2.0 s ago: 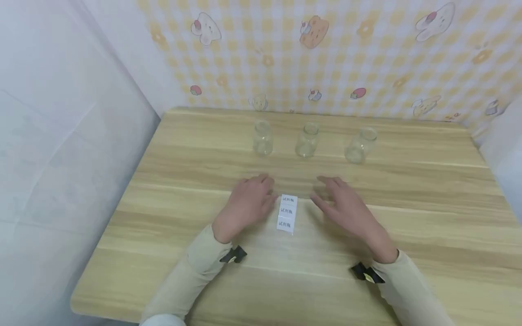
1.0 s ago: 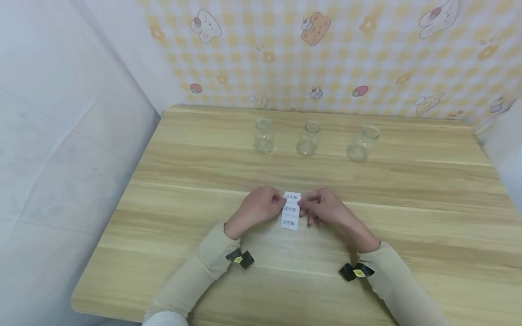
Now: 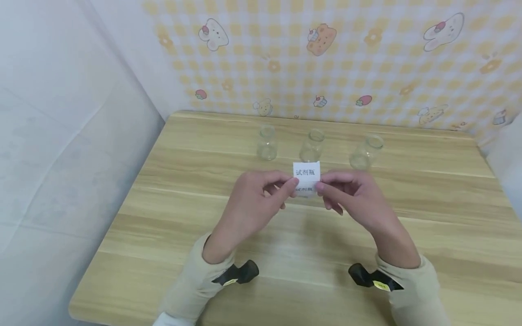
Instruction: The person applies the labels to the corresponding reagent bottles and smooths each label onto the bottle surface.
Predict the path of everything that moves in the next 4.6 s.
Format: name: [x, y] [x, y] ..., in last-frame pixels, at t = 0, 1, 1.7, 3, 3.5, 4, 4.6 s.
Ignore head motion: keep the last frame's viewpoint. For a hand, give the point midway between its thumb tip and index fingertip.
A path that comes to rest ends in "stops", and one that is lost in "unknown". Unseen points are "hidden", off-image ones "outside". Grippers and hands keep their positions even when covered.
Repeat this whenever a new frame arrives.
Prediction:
white label backing strip: [306, 182] [307, 192] [307, 194] [304, 197] [297, 201] [289, 208] [276, 236]
white printed label: [307, 172] [307, 177] [308, 181] [305, 185] [290, 185] [280, 178] [282, 180]
white printed label: [305, 188] [308, 195] [308, 198] [303, 199] [296, 205] [289, 210] [276, 233]
left hand: [297, 186] [304, 189] [308, 193] [302, 188] [287, 184] [272, 177] [274, 180]
right hand: [314, 187] [314, 194] [311, 199] [305, 197] [302, 201] [296, 209] [290, 211]

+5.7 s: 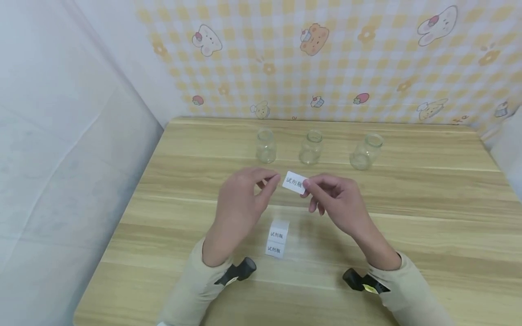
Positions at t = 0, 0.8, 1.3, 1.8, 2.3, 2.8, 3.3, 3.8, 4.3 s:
white printed label: [294, 183] [293, 182] [287, 172] [267, 156] stops
left hand: [278, 179] [283, 183] [277, 173] [257, 155] [256, 151] [255, 155] stops
right hand: [302, 188] [300, 187] [292, 173] [273, 158] [268, 152] stops

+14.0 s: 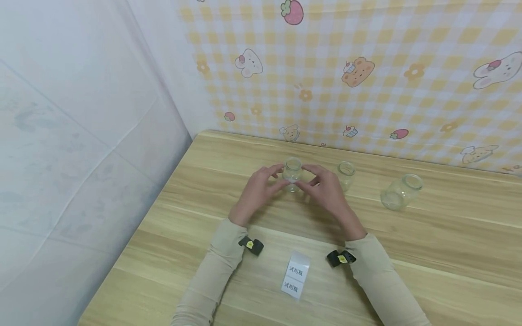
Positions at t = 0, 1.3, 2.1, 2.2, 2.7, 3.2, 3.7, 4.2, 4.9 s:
white label backing strip: [296, 276] [296, 276] [296, 276] [296, 276] [296, 276] [296, 276] [296, 276] [297, 276] [335, 215]
white printed label: [297, 272] [297, 272] [297, 272] [297, 272] [297, 272] [297, 272] [297, 272] [298, 271] [333, 220]
left hand: [286, 174] [284, 174] [284, 175] [283, 174] [285, 174] [280, 172] [277, 212] [305, 258] [334, 214]
right hand: [296, 175] [297, 175] [296, 175] [298, 175] [296, 175] [297, 173] [307, 170] [333, 178] [361, 197]

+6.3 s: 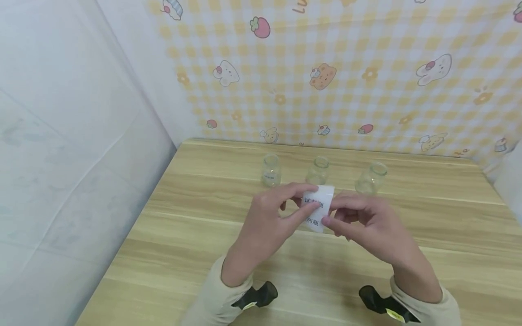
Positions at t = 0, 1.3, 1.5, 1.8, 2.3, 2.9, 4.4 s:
white label backing strip: [318, 207] [315, 212] [317, 212] [318, 207] [320, 205] [326, 202] [289, 268]
white printed label: [315, 202] [314, 207] [313, 206] [317, 206] [320, 211] [325, 214] [316, 213]
left hand: [316, 201] [315, 207] [313, 204] [311, 205] [315, 212] [317, 214] [308, 205]
right hand: [321, 219] [323, 217] [322, 216] [323, 215] [327, 208] [331, 206] [310, 225]

